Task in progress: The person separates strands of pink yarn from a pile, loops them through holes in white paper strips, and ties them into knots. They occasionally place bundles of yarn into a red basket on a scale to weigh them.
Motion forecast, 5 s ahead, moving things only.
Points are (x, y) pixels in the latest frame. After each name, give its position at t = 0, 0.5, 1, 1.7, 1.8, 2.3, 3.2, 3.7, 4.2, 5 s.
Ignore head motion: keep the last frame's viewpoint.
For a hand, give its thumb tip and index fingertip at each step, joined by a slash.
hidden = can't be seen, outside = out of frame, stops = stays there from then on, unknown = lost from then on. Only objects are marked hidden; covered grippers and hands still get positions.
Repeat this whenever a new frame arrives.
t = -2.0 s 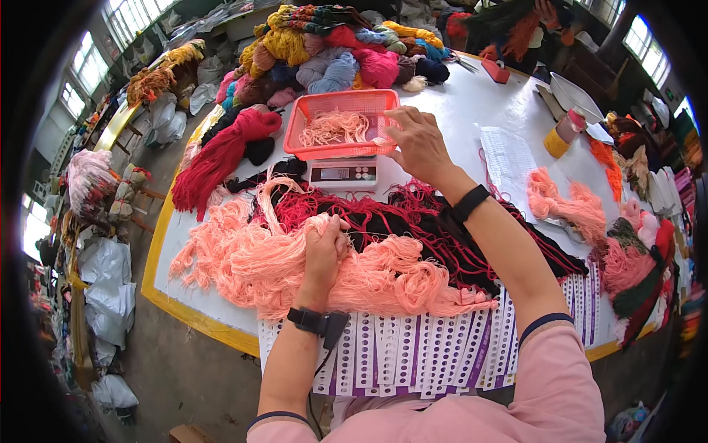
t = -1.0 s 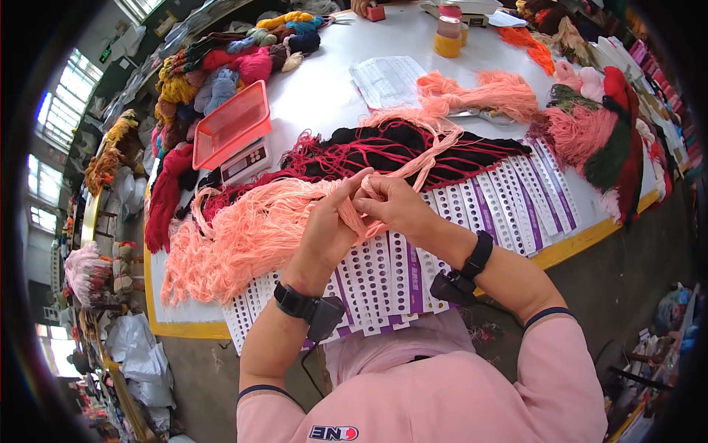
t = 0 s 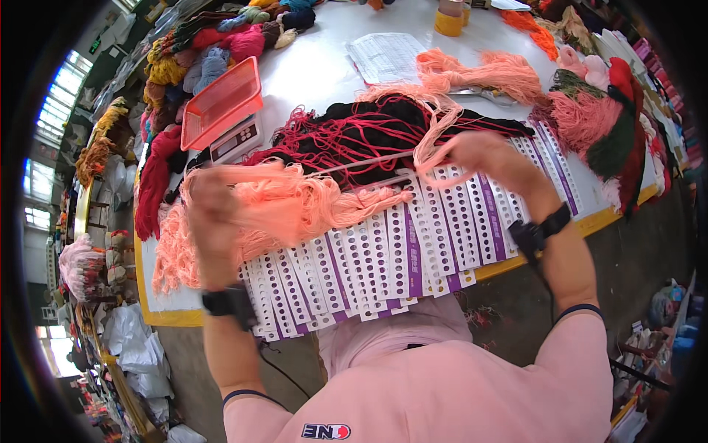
large pink yarn hank: (238, 210) (239, 218) (246, 207) (280, 194) (284, 192) (280, 199) (284, 196) (290, 194) (298, 193) (276, 196)
small pink yarn bundle: (440, 124) (413, 100) (554, 143) (531, 149) (531, 151) (521, 152) (518, 167) (520, 167) (522, 167) (435, 184)
left hand: (199, 179)/(211, 180) (325, 174)/(347, 152) (278, 157)/(289, 144) (424, 186)/(418, 187) (428, 186)/(423, 186) (423, 188)/(420, 189) (413, 185)/(412, 193) (406, 176)/(413, 179) (433, 210)/(437, 190) (368, 170)/(377, 163)
right hand: (463, 152)/(449, 159) (321, 112)/(333, 132) (582, 119)/(575, 117) (437, 175)/(440, 179) (435, 179)/(437, 180) (429, 183)/(432, 181) (430, 191)/(433, 182) (429, 188)/(434, 181) (438, 164)/(435, 167) (442, 184)/(449, 182)

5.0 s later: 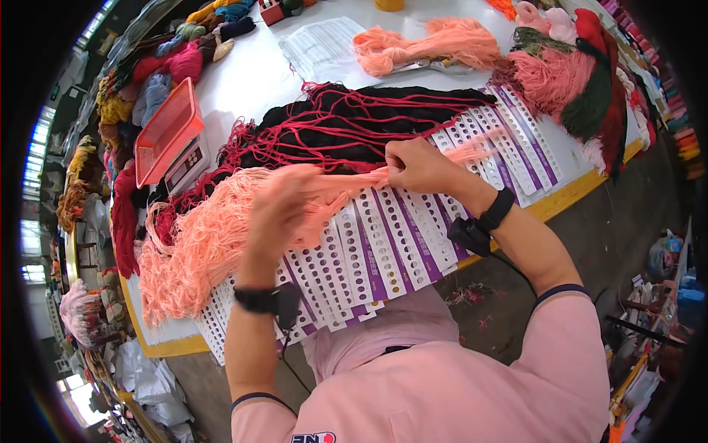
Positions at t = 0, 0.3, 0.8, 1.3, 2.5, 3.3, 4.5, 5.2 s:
large pink yarn hank: (216, 227) (199, 239) (218, 222) (220, 219) (219, 228) stops
small pink yarn bundle: (382, 176) (270, 196) (284, 171) (312, 183) (279, 179) (282, 176) (276, 178) (276, 177)
white and purple perforated paper strip: (407, 230) (393, 230) (395, 231) (400, 234) (386, 234) (389, 232) (392, 235) (401, 238)
left hand: (302, 179)/(314, 167) (170, 223)/(172, 215) (349, 184)/(350, 181) (302, 179)/(314, 174) (350, 185)/(336, 188) (353, 186)/(341, 190) (356, 192)/(336, 203) (361, 187)/(338, 200)
right hand: (392, 173)/(400, 170) (383, 177)/(381, 170) (375, 182)/(376, 174) (378, 188)/(380, 170) (361, 182)/(363, 176) (361, 188)/(366, 180) (363, 188)/(365, 181) (362, 181)/(366, 177)

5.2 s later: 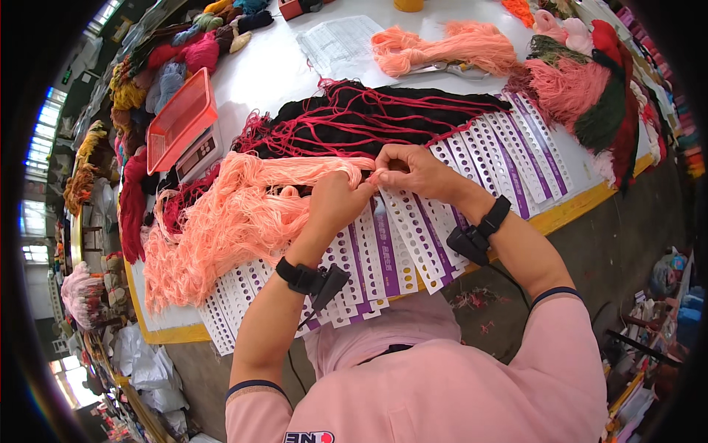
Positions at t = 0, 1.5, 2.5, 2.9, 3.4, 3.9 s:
large pink yarn hank: (230, 213) (227, 210) (212, 227) (201, 241) stops
left hand: (376, 185)/(353, 196) (217, 172)/(221, 176) (303, 178)/(329, 180) (280, 203)/(300, 184) (271, 213)/(279, 203) (196, 228)/(199, 240)
right hand: (378, 179)/(383, 176) (386, 203)/(376, 176) (372, 194)/(371, 187) (301, 217)/(305, 218) (314, 200)/(311, 205) (355, 169)/(373, 183)

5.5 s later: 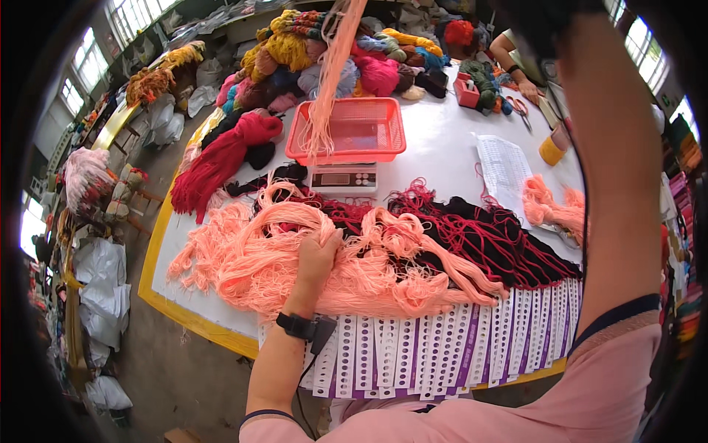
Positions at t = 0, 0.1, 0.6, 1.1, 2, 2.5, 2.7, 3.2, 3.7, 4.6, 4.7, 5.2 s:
large pink yarn hank: (260, 249) (262, 248) (264, 246) (264, 246) (265, 251) (372, 287) (379, 291) (388, 300) (375, 296) (380, 302) (381, 302) (384, 309)
small pink yarn bundle: (332, 72) (340, 83) (341, 136) (340, 136) (469, 146) (544, 260) (545, 264) stops
left hand: (340, 232)/(339, 247) (340, 232)/(340, 246) (340, 231)/(341, 246) (338, 230)/(340, 244) (348, 208)/(349, 223) (479, 274)/(493, 276) (478, 280)/(492, 278) (485, 305)/(488, 285) (467, 296)/(476, 283) (486, 306)/(479, 274) (487, 308)/(480, 274) (463, 296)/(472, 289)
right hand: outside outside (409, 184)/(404, 156) (402, 176)/(390, 146) (597, 149)/(595, 155) (478, 294)/(472, 295) (488, 299)/(479, 299) (492, 302)/(487, 310) (503, 298)/(495, 305) (489, 310)/(482, 321) (492, 309)/(484, 320) (510, 298)/(503, 307)

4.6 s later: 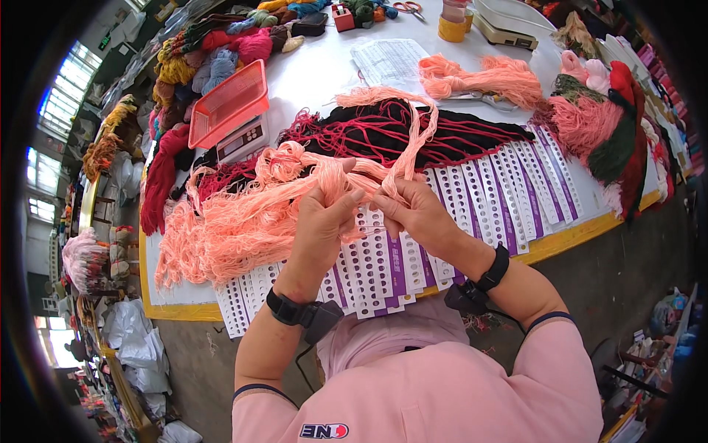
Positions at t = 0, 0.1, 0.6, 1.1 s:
large pink yarn hank: (241, 221) (242, 221) (234, 224) (217, 226)
small pink yarn bundle: (420, 124) (422, 124) (424, 123) (509, 125)
left hand: (362, 193)/(354, 165) (364, 194)/(355, 164) (321, 190)/(336, 180) (112, 237)/(114, 237)
right hand: (376, 197)/(378, 212) (380, 195)/(380, 210) (401, 177)/(398, 189) (571, 143)/(573, 141)

